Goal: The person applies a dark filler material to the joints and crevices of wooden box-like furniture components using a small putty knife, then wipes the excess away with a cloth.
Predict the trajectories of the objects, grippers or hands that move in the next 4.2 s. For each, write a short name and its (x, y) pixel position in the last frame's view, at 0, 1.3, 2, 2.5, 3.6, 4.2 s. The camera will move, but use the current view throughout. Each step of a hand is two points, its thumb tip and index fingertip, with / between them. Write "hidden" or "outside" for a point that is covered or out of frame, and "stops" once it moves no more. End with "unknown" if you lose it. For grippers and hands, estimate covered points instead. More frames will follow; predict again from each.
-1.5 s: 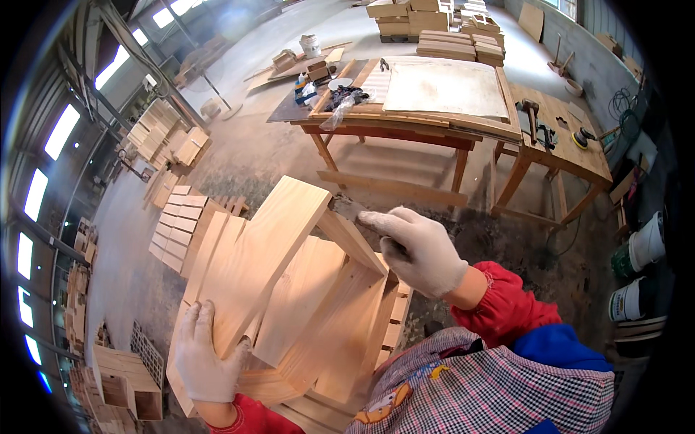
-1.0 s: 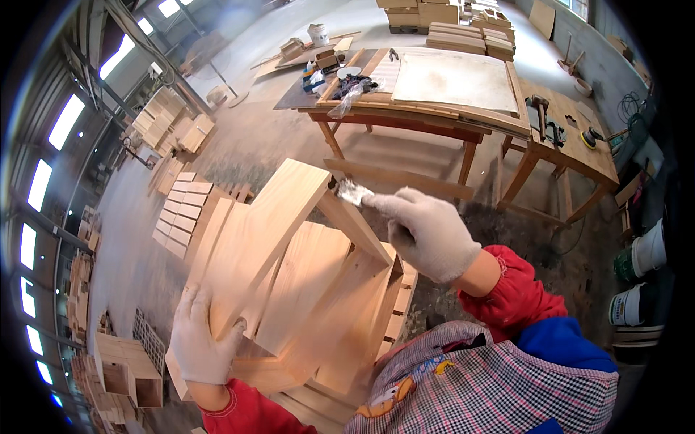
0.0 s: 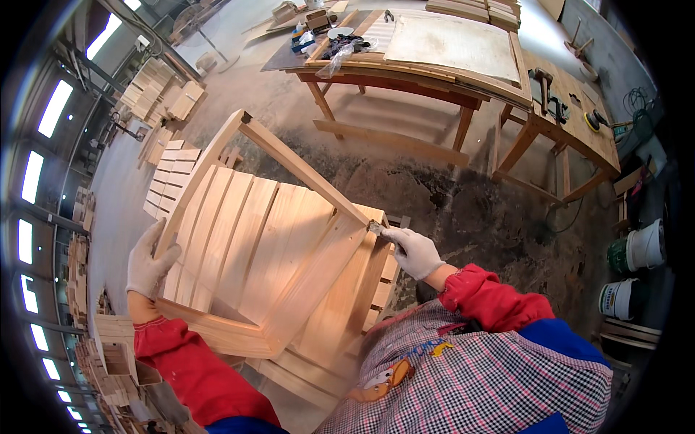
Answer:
open wooden box frame: (261, 239) (252, 240) (226, 301) (225, 315) (224, 315) (226, 304)
small putty knife: (388, 235) (395, 231) (299, 330) (201, 372) (194, 368) (198, 359)
left hand: (174, 249)/(162, 221) (185, 256)/(166, 227) (155, 316)/(158, 292) (149, 302)/(160, 282) (150, 300)/(158, 281) (144, 290)/(153, 273)
right hand: (400, 247)/(389, 234) (409, 239)/(393, 227) (320, 341)/(294, 328) (231, 388)/(195, 374) (219, 384)/(192, 370) (227, 376)/(201, 362)

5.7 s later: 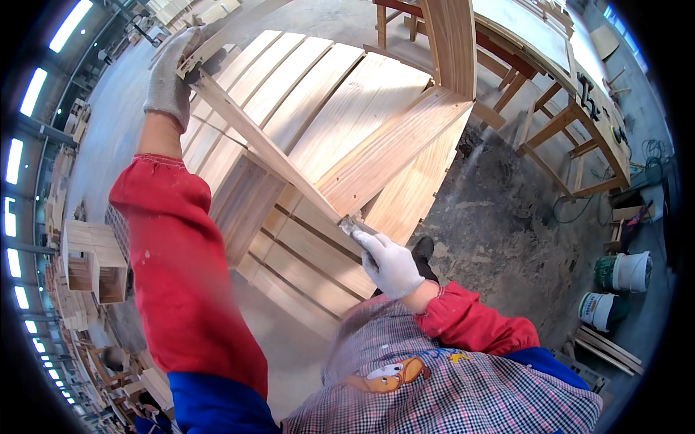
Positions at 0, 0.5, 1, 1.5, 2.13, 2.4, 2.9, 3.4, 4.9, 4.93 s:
open wooden box frame: (347, 98) (347, 104) (376, 97) (389, 88) (485, 54) (446, 47) (407, 50) (436, 71) (449, 5) (450, 5)
small putty knife: (361, 239) (374, 236) (374, 231) (382, 231) (524, 210) (529, 195) (519, 93) (502, 92) (542, 134) (543, 133)
left hand: (186, 34)/(203, 31) (191, 34)/(208, 30) (227, 47)/(249, 29) (203, 56)/(237, 41) (498, 127)/(447, 72) (402, 15)/(393, 7) (416, 30)/(400, 23) (456, 124)/(440, 93) outside outside
right hand: (368, 252)/(359, 235) (388, 250)/(377, 231) (385, 232)/(375, 223) (386, 229)/(374, 229) (525, 199)/(515, 192) (531, 192)/(523, 180) (514, 101)/(506, 90) (506, 106)/(488, 100) (561, 152)/(545, 124) (561, 152)/(545, 122)

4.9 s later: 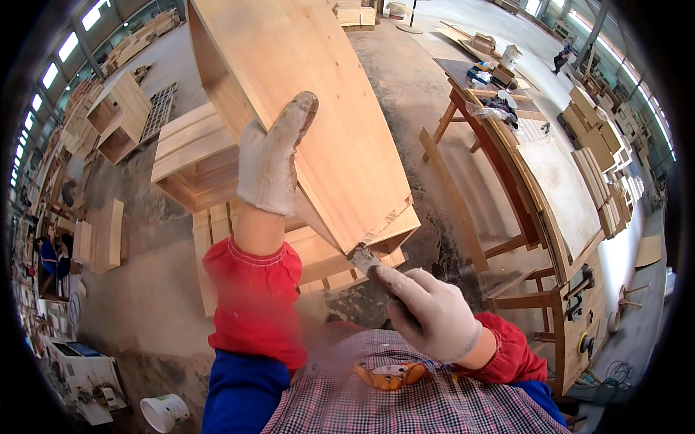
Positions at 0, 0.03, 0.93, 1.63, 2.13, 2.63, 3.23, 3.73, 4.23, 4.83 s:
small putty knife: (380, 275) (381, 275) (379, 282) (383, 272) (431, 230) (383, 265) (392, 262) (400, 251) (411, 252) (406, 238)
left hand: (300, 98)/(308, 93) (301, 97)/(309, 94) (298, 95)/(305, 89) (296, 96)/(303, 92) (292, 101)/(292, 89) (291, 103)/(291, 91) (290, 113)/(293, 89) (284, 109)/(284, 90) (275, 107)/(281, 91) (280, 105)/(282, 92)
right hand: (399, 306)/(386, 268) (398, 306)/(386, 266) (396, 303)/(381, 273) (406, 296)/(387, 264) (453, 252)/(435, 226) (401, 293)/(383, 260) (407, 288)/(393, 255) (412, 277)/(400, 246) (420, 275)/(410, 245) (440, 249)/(414, 231)

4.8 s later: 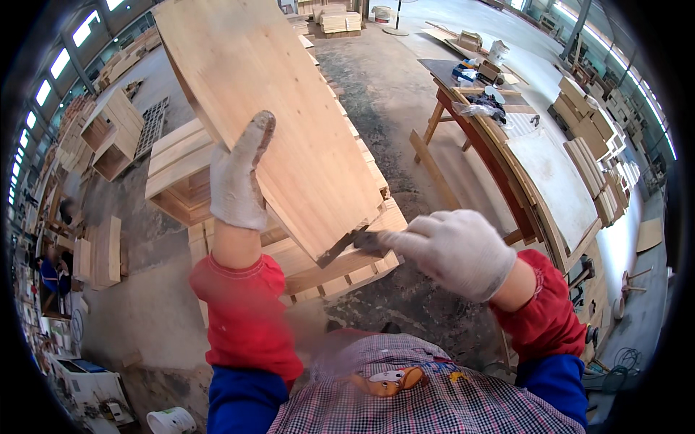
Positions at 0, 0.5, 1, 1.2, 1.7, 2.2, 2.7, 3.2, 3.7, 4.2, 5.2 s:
open wooden box frame: (274, 125) (267, 118) (269, 118) (268, 117) (270, 112) (266, 112) (264, 114) (266, 115) (266, 117) (260, 116) (256, 126)
small putty knife: (386, 243) (390, 247) (384, 252) (392, 243) (400, 244) (368, 262) (374, 268) (387, 230) (410, 222) (410, 224) (383, 252)
left hand: (252, 121)/(257, 107) (249, 120)/(252, 110) (252, 125)/(257, 110) (250, 124)/(252, 110) (261, 152)/(254, 116) (246, 120)/(251, 112) (246, 123)/(249, 110) (252, 119)/(259, 110) (266, 157)/(243, 116) (258, 158)/(238, 120) (228, 134)/(240, 121)
right hand: (421, 252)/(393, 235) (410, 276)/(393, 241) (403, 276)/(386, 245) (408, 274)/(392, 243) (411, 267)/(400, 240) (396, 284)/(372, 258) (394, 289)/(374, 264) (425, 247)/(395, 226) (427, 242)/(412, 215) (431, 246)/(413, 220) (408, 278)/(390, 249)

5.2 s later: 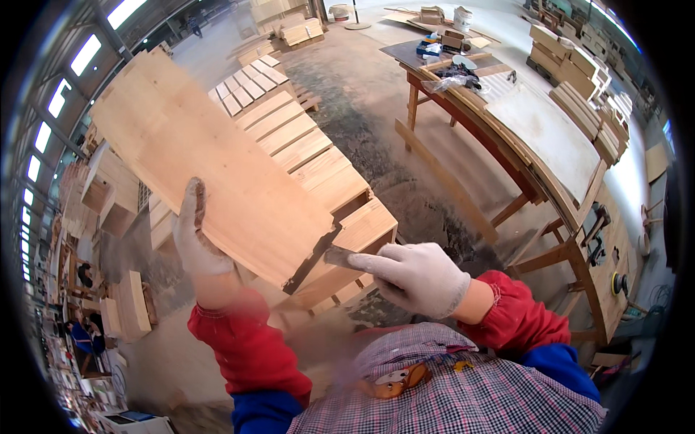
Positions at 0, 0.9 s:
open wooden box frame: (212, 174) (203, 186)
small putty knife: (354, 261) (350, 245)
left hand: (188, 189)/(198, 173) (169, 203)/(182, 185)
right hand: (387, 281)/(359, 258) (333, 243)/(323, 227)

